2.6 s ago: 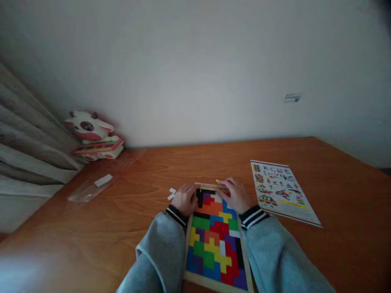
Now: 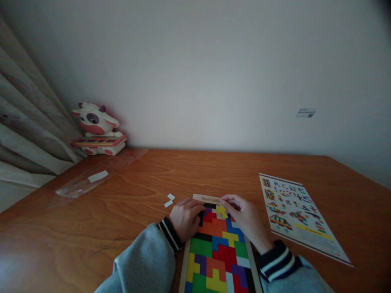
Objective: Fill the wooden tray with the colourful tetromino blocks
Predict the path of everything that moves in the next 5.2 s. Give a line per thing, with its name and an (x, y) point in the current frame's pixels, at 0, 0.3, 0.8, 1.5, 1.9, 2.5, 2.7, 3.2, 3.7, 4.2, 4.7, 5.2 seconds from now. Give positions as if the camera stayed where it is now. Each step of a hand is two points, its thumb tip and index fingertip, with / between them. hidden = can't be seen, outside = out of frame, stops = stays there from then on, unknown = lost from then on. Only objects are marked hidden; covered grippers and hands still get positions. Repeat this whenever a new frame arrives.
small white rectangular block: (171, 196) (171, 196) (171, 196) (172, 198) (179, 201) (194, 207) (204, 223) (223, 209) (223, 211) (203, 173) stops
small white rectangular block: (169, 203) (169, 203) (169, 203) (169, 203) (169, 203) (169, 203) (169, 203) (169, 203) (168, 204) (190, 205) (218, 205) (226, 212)
left hand: (195, 216)/(206, 212) (195, 216)/(206, 212) (195, 217)/(206, 212) (172, 209)/(173, 197) (172, 201)/(174, 199) (194, 209)/(190, 206) (206, 221)/(204, 217) (163, 204)/(165, 195) (169, 199)/(160, 204) (173, 201)/(171, 205) (213, 202)/(211, 212) (211, 201)/(211, 209)
right hand: (222, 199)/(221, 201) (218, 202)/(216, 202) (217, 207)/(216, 200) (238, 193)/(235, 192) (236, 195)/(234, 194) (214, 218)/(210, 206) (205, 225)/(203, 215) (227, 205)/(227, 208) (226, 203)/(226, 202) (228, 200)/(226, 200) (220, 208)/(215, 208) (227, 209)/(228, 216)

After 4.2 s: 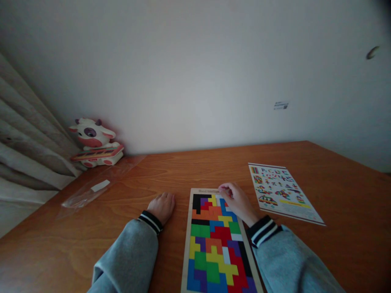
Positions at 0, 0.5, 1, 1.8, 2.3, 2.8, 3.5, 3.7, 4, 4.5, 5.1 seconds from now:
wooden puzzle tray: (217, 236) (217, 236) (217, 236) (217, 236) (221, 235) (206, 206) (198, 187) (201, 186) (202, 184) (205, 175) (171, 190)
small white rectangular block: (189, 196) (212, 192) (218, 197) (219, 197) (220, 196) (220, 196) hidden hidden hidden hidden hidden
left hand: (174, 197)/(172, 202) (208, 191)/(208, 201) (205, 190)/(207, 198) (205, 193)/(207, 194) (213, 217)/(214, 207) (197, 201)/(192, 189) (181, 186)/(181, 184) (190, 194)/(184, 183) (195, 215)/(188, 182) (198, 205)/(190, 183) (101, 190)/(116, 188)
right hand: (222, 188)/(220, 189) (213, 194)/(210, 196) (221, 195)/(222, 201) (220, 197)/(216, 188) (235, 179)/(237, 168) (222, 189)/(222, 186) (213, 180)/(215, 185) (215, 179)/(217, 187) (219, 175)/(216, 182) unknown

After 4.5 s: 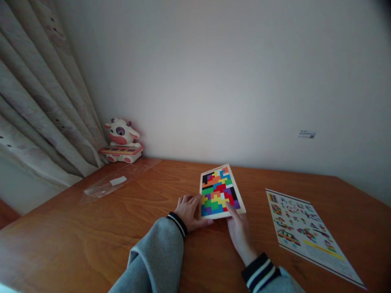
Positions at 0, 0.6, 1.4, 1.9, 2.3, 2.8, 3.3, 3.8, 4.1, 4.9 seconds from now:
wooden puzzle tray: (220, 191) (182, 199) (181, 199) (181, 200) (181, 200) (193, 187) (233, 182) (234, 187) (218, 182) (224, 196)
left hand: (211, 222)/(205, 196) (123, 185)/(134, 186) (172, 203)/(173, 197) (173, 200)/(169, 197) (166, 192)/(167, 198) (170, 197)/(175, 196) (213, 215)/(214, 196) (212, 208)/(210, 200) (214, 207)/(214, 212) (237, 245)/(237, 241)

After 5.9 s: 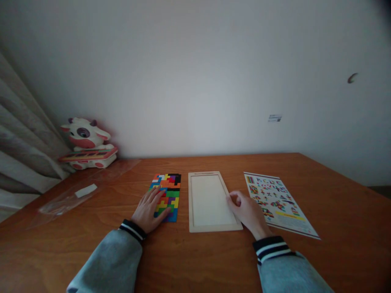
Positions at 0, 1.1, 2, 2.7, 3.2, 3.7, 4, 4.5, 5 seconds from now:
wooden puzzle tray: (211, 199) (211, 206) stops
blue L-shaped block: (173, 218) (173, 218) (173, 218) (173, 218) (173, 218) (173, 218) (180, 218) (189, 212) (203, 211)
purple L-shaped block: hidden hidden hidden hidden hidden hidden hidden (182, 216) (162, 246)
left hand: (167, 209)/(165, 191) (173, 219)/(176, 207) (177, 220)/(181, 211) (180, 221)/(184, 212) (179, 222)/(183, 210) (180, 225)/(182, 212) (180, 227)/(182, 212) (192, 219)/(187, 201) (180, 207)/(179, 196)
right hand: (229, 197)/(230, 196) (202, 223)/(201, 203) (205, 221)/(202, 203) (218, 206)/(214, 201) (217, 207)/(213, 206) (215, 210)/(212, 212) (217, 208)/(215, 209) (205, 221)/(201, 213) (205, 217)/(203, 212)

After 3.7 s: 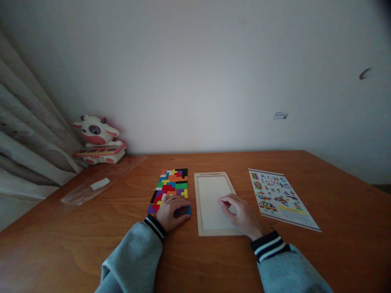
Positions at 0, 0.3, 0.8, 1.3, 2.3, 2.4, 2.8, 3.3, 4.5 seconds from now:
blue L-shaped block: (189, 211) (186, 212) (196, 207) (210, 205) (188, 230) stops
purple L-shaped block: hidden hidden (191, 208) (173, 235) stops
yellow T-shaped block: (185, 193) (185, 193) (185, 193) (185, 193) (184, 194) (184, 197) (184, 203) (187, 206) (212, 215)
left hand: (188, 217)/(190, 205) (188, 218)/(190, 205) (200, 211)/(194, 195) (187, 201)/(186, 191) (177, 196)/(176, 193) (177, 196)/(177, 194) (177, 196)/(178, 195) (178, 198)/(180, 195) (163, 206)/(166, 201)
right hand: (221, 204)/(218, 205) (222, 202)/(220, 203) (212, 213)/(208, 206) (212, 209)/(210, 205) (188, 205)/(182, 198) (188, 204)/(183, 202) (183, 208)/(184, 206) (186, 208)/(185, 203) (214, 220)/(209, 214)

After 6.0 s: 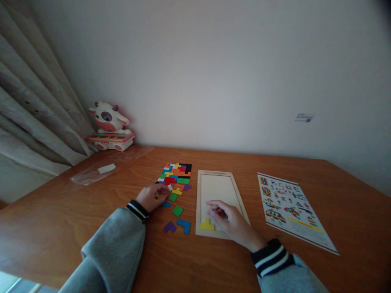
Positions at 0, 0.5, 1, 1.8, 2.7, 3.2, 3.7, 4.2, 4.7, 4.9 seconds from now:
yellow T-shaped block: (207, 225) (207, 225) (207, 225) (207, 225) (212, 224) (218, 222) (218, 228) stops
yellow notched block: (158, 195) (163, 196) (165, 193) (188, 195) (202, 200) (202, 200) (210, 214) (213, 211) (215, 208) (214, 205)
left hand: (166, 195)/(168, 192) (164, 193)/(167, 193) (168, 194)/(167, 189) (182, 198)/(186, 197) (198, 202)/(198, 201) (199, 203)/(200, 199) (205, 214)/(208, 212) (207, 217)/(210, 210) (203, 212)/(207, 209) (204, 215)/(207, 215)
right hand: (211, 211)/(206, 205) (210, 212)/(205, 208) (210, 212)/(205, 208) (209, 214)/(204, 210) (210, 222)/(211, 215) (214, 226)/(217, 219) (211, 220)/(211, 210) (216, 215)/(215, 214) (216, 212)/(216, 211) (217, 210)/(215, 208)

